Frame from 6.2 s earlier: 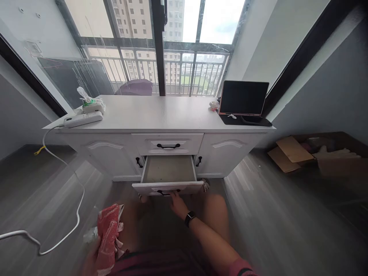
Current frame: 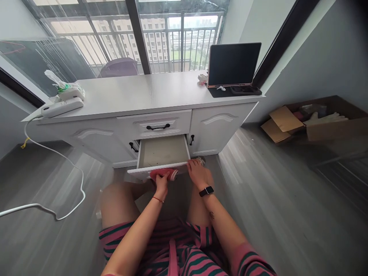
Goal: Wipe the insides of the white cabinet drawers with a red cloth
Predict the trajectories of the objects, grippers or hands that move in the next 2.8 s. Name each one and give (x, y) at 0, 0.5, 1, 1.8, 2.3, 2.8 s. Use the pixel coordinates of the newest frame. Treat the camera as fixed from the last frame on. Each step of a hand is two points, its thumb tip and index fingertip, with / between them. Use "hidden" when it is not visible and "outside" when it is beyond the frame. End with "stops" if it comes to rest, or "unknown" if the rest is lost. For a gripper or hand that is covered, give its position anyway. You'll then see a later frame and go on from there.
red cloth: (163, 174) (162, 176) (161, 179) (168, 171) (145, 175) (120, 188)
right hand: (188, 164)/(187, 161) (190, 163)/(188, 160) (189, 163)/(188, 161) (188, 164)/(187, 161) (186, 164)/(186, 162) (179, 168)/(178, 169)

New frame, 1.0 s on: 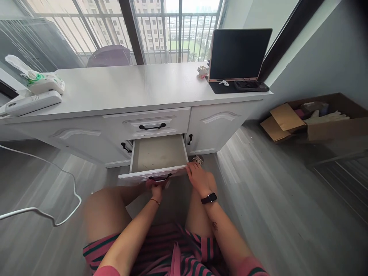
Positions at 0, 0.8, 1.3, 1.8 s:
red cloth: (156, 182) (164, 175) (139, 181) (109, 199)
left hand: (159, 181)/(156, 183) (171, 180)/(169, 177) (145, 181)/(141, 181) (106, 205)/(108, 196)
right hand: (187, 167)/(185, 164) (186, 168)/(185, 165) (184, 169)/(183, 166) (176, 173)/(175, 174)

